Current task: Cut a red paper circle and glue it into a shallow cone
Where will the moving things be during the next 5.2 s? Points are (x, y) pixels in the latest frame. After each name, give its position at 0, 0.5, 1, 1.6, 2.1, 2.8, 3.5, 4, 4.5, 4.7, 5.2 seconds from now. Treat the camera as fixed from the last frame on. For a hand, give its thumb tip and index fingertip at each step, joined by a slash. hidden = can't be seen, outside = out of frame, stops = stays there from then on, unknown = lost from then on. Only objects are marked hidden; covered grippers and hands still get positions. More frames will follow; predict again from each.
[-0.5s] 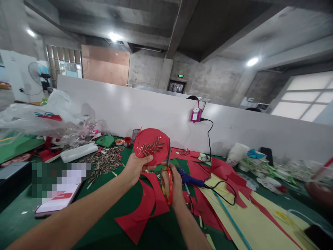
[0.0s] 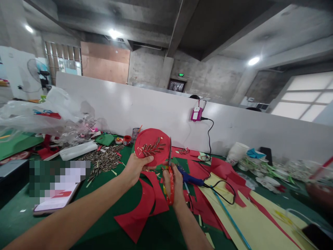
red paper circle with seed pattern: (152, 149) (150, 149) (149, 151) (147, 151) (144, 151) (141, 152) (141, 154) (136, 164) (139, 189) (141, 189) (146, 179)
plain red paper circle: (155, 142) (152, 142) (150, 144) (148, 144) (145, 144) (142, 145) (142, 147) (139, 159) (142, 193) (144, 193) (147, 183)
left hand: (157, 156)/(154, 152) (154, 157)/(152, 153) (151, 159)/(150, 153) (150, 159)/(148, 154) (146, 160)/(145, 154) (142, 161)/(141, 155) (140, 162)/(140, 158) (128, 171)/(136, 163) (126, 192)/(138, 187) (127, 189)/(142, 180) (139, 170)/(141, 168)
right hand: (165, 168)/(163, 165) (163, 170)/(161, 166) (162, 169)/(161, 165) (163, 170)/(161, 167) (161, 171)/(159, 167) (161, 173)/(158, 168) (160, 173)/(157, 169) (163, 163)/(159, 163) (153, 175)/(155, 166) (153, 176)/(155, 167) (158, 171)/(162, 163)

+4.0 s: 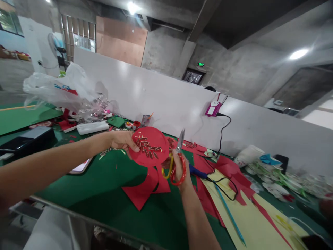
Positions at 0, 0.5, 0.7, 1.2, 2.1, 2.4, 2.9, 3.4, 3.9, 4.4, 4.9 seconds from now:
red and yellow scissors: (178, 157) (173, 157) (174, 157) (180, 156) (182, 157) (175, 157) (171, 157) stops
red paper circle with seed pattern: (147, 147) (148, 169) (148, 169) (152, 161) (154, 152) (151, 151) (149, 148) (151, 152) (148, 156) (147, 155) (150, 160)
plain red paper circle: (151, 143) (150, 172) (150, 172) (152, 165) (152, 155) (148, 154) (147, 151) (148, 156) (147, 160) (145, 158) (138, 169)
left hand: (139, 152)/(147, 146) (136, 169)/(147, 167) (137, 167)/(151, 162) (149, 153)/(150, 152) (154, 151)/(153, 149) (150, 149)/(149, 146) (149, 147)/(147, 145) (149, 151)/(148, 150) (141, 145)/(145, 148) (139, 145)/(143, 147) (143, 150)/(141, 158)
right hand: (173, 151)/(168, 150) (162, 160)/(164, 153) (161, 161)/(164, 153) (167, 157)/(171, 151) (175, 152)/(175, 150) (168, 156)/(169, 151) (162, 155)/(164, 153) (165, 157)/(167, 152) (163, 157)/(166, 154) stops

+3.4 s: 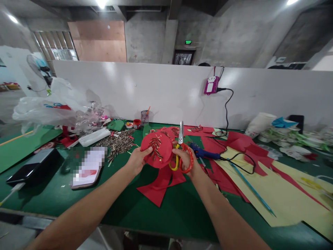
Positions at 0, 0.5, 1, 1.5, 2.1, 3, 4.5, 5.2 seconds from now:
red and yellow scissors: (181, 147) (179, 148) (179, 148) (180, 149) (185, 147) (207, 160) (177, 138) (177, 144)
red paper circle with seed pattern: (157, 148) (156, 152) (154, 151) (159, 155) (161, 152) (166, 135) hidden hidden
plain red paper circle: (156, 152) (156, 156) (154, 155) (149, 167) (152, 168) (152, 168) (160, 148) (155, 148)
left hand: (155, 148)/(153, 146) (145, 143)/(150, 145) (143, 144)/(147, 145) (148, 147)/(149, 156) (154, 146)/(152, 147) (164, 124)/(162, 125) (151, 138)/(152, 139) (150, 144)/(148, 143)
right hand: (172, 149)/(173, 143) (170, 150)/(173, 145) (169, 149)/(174, 146) (170, 151)/(174, 147) (175, 148)/(177, 144) (197, 153)/(196, 151) (167, 143)/(169, 139) (167, 148)/(169, 140)

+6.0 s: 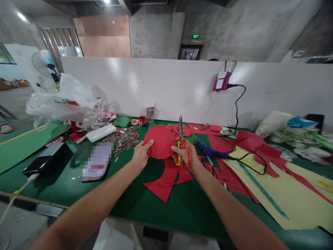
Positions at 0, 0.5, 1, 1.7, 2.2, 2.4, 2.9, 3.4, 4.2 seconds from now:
red and yellow scissors: (181, 142) (184, 141) (188, 141) (187, 143) (190, 144) (188, 148) (190, 146) (188, 151) (187, 151)
left hand: (154, 139)/(153, 138) (157, 141)/(155, 141) (160, 143)/(158, 142) (163, 145)/(160, 142) (154, 140)/(152, 136) (154, 139)/(153, 135) (155, 140)/(153, 136) (155, 140)/(153, 136) (157, 141)/(156, 137)
right hand: (171, 146)/(176, 140) (173, 144)/(177, 139) (177, 143)/(180, 138) (176, 143)/(180, 139) (183, 148)/(183, 144) (183, 151)/(181, 146) (184, 148)/(181, 140) (184, 150)/(180, 144) (182, 151)/(178, 146)

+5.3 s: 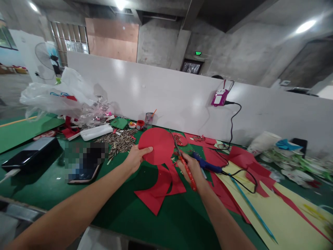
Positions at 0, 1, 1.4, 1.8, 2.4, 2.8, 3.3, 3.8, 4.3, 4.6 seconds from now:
red and yellow scissors: (183, 160) (183, 161) (183, 158) (181, 159) (181, 159) (182, 159) (185, 157) (190, 156) (184, 157) (191, 157)
plain red paper circle: (157, 146) (153, 145) (154, 145) (155, 147) (155, 148) (155, 147) (157, 150) (155, 146) (163, 153) (169, 160)
left hand: (154, 148)/(153, 144) (151, 147)/(149, 143) (151, 148)/(150, 143) (152, 149)/(151, 145) (153, 150)/(151, 146) (152, 150)/(151, 146) (154, 152)/(153, 147) (154, 149)/(152, 146) (162, 156)/(159, 152) (158, 152)/(156, 154)
right hand: (178, 160)/(174, 155) (179, 162)/(175, 155) (178, 161)/(175, 153) (177, 163)/(173, 156) (177, 161)/(173, 157) (177, 161)/(175, 158) (179, 153)/(178, 151) (182, 150)/(182, 150) (172, 157)/(176, 152) (180, 162)/(179, 155)

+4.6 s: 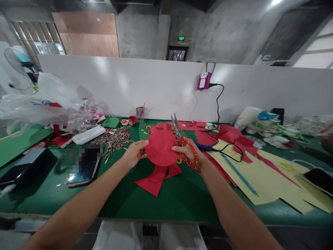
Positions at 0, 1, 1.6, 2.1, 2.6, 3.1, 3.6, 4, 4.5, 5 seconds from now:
red and yellow scissors: (182, 141) (175, 142) (173, 144) (178, 142) (179, 141) (183, 142) (175, 143) (172, 145) stops
plain red paper circle: (162, 147) (154, 142) (153, 140) (156, 149) (157, 154) (158, 144) (145, 135) (143, 133) (146, 134) (147, 135)
left hand: (151, 142)/(150, 144) (148, 141)/(146, 139) (147, 141)/(144, 139) (151, 146)/(150, 144) (152, 145)/(153, 145) (157, 146)/(155, 144) (144, 137)/(143, 135) (142, 134)/(141, 132) (144, 135)/(143, 134) (145, 136)/(145, 135)
right hand: (171, 147)/(171, 141) (168, 142)/(168, 143) (162, 147)/(167, 145) (169, 143)/(169, 138) (167, 146)/(170, 139) (170, 142)/(175, 139) (169, 147)/(168, 141) (165, 148)/(165, 143) stops

